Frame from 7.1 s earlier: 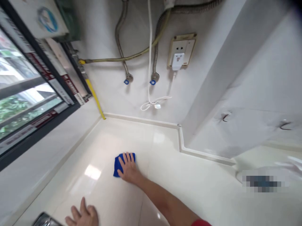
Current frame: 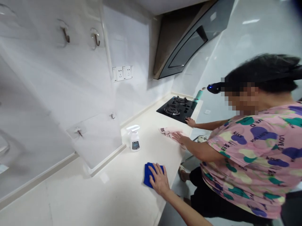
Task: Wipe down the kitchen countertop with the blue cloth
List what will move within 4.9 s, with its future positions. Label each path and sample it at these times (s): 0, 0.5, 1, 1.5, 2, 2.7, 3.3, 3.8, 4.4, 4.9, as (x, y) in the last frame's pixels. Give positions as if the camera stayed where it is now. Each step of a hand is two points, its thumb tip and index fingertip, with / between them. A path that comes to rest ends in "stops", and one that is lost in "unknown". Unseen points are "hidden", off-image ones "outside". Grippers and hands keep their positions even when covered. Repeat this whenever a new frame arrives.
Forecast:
blue cloth: (153, 175) (114, 179) outside outside (66, 219) (65, 220) (68, 217) (72, 179) (71, 173) (94, 202)
right hand: (151, 177)/(148, 167) (108, 185)/(109, 173) outside/(98, 223) (153, 198)/(145, 193) (152, 200)/(145, 194) (152, 201)/(145, 195) (151, 200)/(144, 195) (150, 190)/(144, 181) (156, 170)/(148, 164) (152, 198)/(145, 193)

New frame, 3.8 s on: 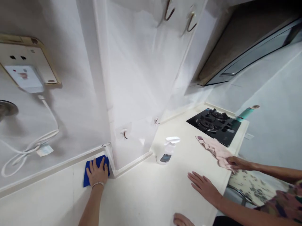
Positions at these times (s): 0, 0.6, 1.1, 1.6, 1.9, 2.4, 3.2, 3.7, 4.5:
blue cloth: (96, 171) (96, 165) (117, 208) (136, 225) (109, 222) (99, 194) (97, 163) (100, 185) outside
left hand: (105, 165)/(103, 158) (105, 158)/(103, 154) (127, 206)/(124, 192) outside/(146, 212) outside/(121, 207) (110, 189)/(108, 178) (107, 156)/(103, 153) (111, 182)/(108, 171) outside/(127, 218)
right hand: (182, 221)/(178, 208) (191, 196)/(183, 185) outside/(177, 223) outside/(176, 225) outside/(176, 224) outside/(176, 223) unknown

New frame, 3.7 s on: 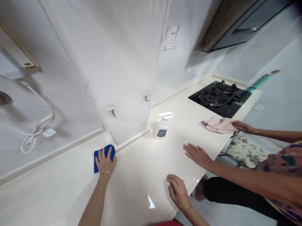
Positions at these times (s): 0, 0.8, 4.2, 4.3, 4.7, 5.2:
blue cloth: (104, 158) (119, 191) hidden (82, 216) (82, 197) (95, 154)
left hand: (113, 156)/(110, 148) (127, 193)/(127, 179) unknown

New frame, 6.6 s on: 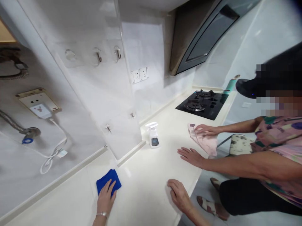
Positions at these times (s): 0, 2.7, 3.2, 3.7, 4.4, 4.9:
blue cloth: (108, 183) (99, 171) outside outside (113, 188) (104, 162)
left hand: (113, 191)/(114, 182) (106, 171)/(105, 164) outside outside (120, 193)/(120, 181) (111, 162)/(109, 155)

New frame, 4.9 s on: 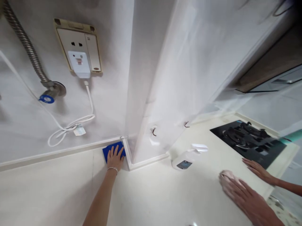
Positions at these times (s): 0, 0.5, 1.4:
blue cloth: (114, 153) (115, 164) (154, 186)
left hand: (121, 156)/(121, 148) (124, 167)/(123, 158) (162, 194)/(165, 182)

